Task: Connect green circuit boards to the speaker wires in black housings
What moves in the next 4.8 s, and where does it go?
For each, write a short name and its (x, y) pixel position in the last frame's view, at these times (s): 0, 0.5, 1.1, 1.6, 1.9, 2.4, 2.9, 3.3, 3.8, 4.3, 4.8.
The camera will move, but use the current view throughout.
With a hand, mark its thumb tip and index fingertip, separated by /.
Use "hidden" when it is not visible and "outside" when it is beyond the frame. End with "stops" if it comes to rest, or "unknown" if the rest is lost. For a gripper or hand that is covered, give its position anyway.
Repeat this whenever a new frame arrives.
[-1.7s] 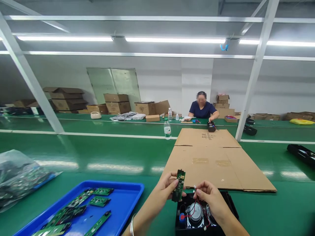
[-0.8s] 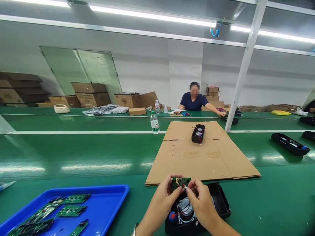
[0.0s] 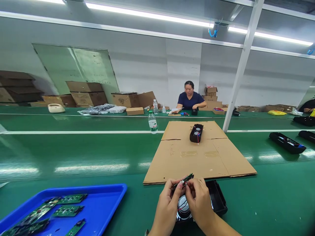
green circuit board: (183, 182) (159, 191) (180, 189) (177, 179) (183, 185) (183, 183) (185, 183) (186, 184) (185, 188) (180, 181) (182, 184)
black speaker housing: (196, 206) (192, 203) (197, 195) stops
left hand: (184, 182)/(184, 182) (163, 186)/(167, 185) (179, 201)/(188, 183) (186, 185)/(181, 173) (190, 190)/(184, 181) (188, 184)/(187, 179) (188, 186)/(191, 183) (189, 186)/(192, 183) (183, 188)/(188, 186) (180, 181)/(182, 182) (185, 184)/(185, 185)
right hand: (188, 185)/(186, 190) (200, 223)/(197, 183) (192, 189)/(189, 193) (192, 190)/(188, 195) (191, 191)/(187, 193) (192, 192)/(190, 197) (193, 192)/(190, 192) (193, 191)/(190, 188) (189, 196)/(187, 188) (191, 190)/(187, 191) (193, 189)/(193, 197)

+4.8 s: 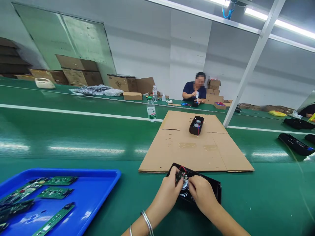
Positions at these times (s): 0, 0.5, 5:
right hand: (190, 182)/(189, 189) (190, 183)/(189, 191) (229, 164)/(228, 162)

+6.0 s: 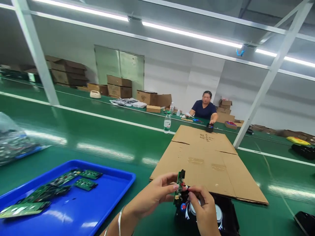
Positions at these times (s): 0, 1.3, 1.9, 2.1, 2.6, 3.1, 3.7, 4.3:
green circuit board: (179, 189) (182, 196) (179, 204) (179, 223) (194, 199) (196, 201) stops
left hand: (181, 187)/(185, 179) (187, 202)/(189, 200) (183, 209)/(188, 197) (180, 231)/(186, 220) (195, 204)/(200, 195) (199, 205)/(199, 197) (195, 205)/(200, 199) (194, 204)/(202, 200)
right hand: (190, 192)/(186, 192) (190, 198)/(185, 201) (197, 200)/(193, 197) (217, 215)/(206, 212) outside/(201, 225) (202, 211)/(200, 216) (202, 205)/(202, 218) (202, 209)/(200, 205)

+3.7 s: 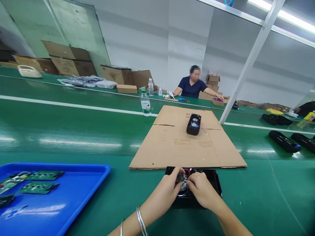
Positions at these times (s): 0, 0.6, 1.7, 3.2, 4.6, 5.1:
green circuit board: (181, 178) (182, 178) (178, 173) (182, 176) (227, 189) (283, 195)
black speaker housing: (193, 187) (193, 187) (193, 187) (193, 187) (241, 192) (290, 205)
left hand: (180, 183)/(186, 176) (179, 182)/(187, 178) (178, 174)/(180, 171) (184, 179)/(187, 177) (184, 171)/(179, 168) unknown
right hand: (188, 180)/(188, 190) (189, 183)/(187, 180) (189, 178)/(186, 181) (189, 175)/(191, 176) (246, 209)/(243, 177) (284, 209)/(289, 208)

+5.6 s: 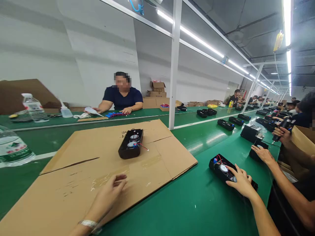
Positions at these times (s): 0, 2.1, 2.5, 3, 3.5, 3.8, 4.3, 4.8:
black speaker housing: (231, 174) hidden hidden (201, 196) stops
black speaker housing: (131, 143) outside outside stops

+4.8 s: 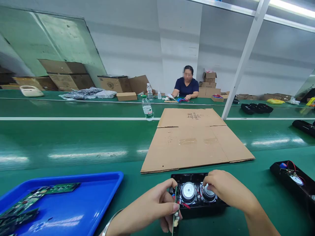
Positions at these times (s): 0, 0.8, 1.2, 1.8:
green circuit board: (175, 210) (179, 182) (181, 183) (182, 183)
left hand: (181, 206)/(179, 196) (183, 184)/(183, 177) (185, 186)/(188, 181) (184, 187)/(188, 180)
right hand: (209, 184)/(205, 189) (191, 184)/(190, 193) (193, 185)/(192, 193) (193, 186)/(193, 195)

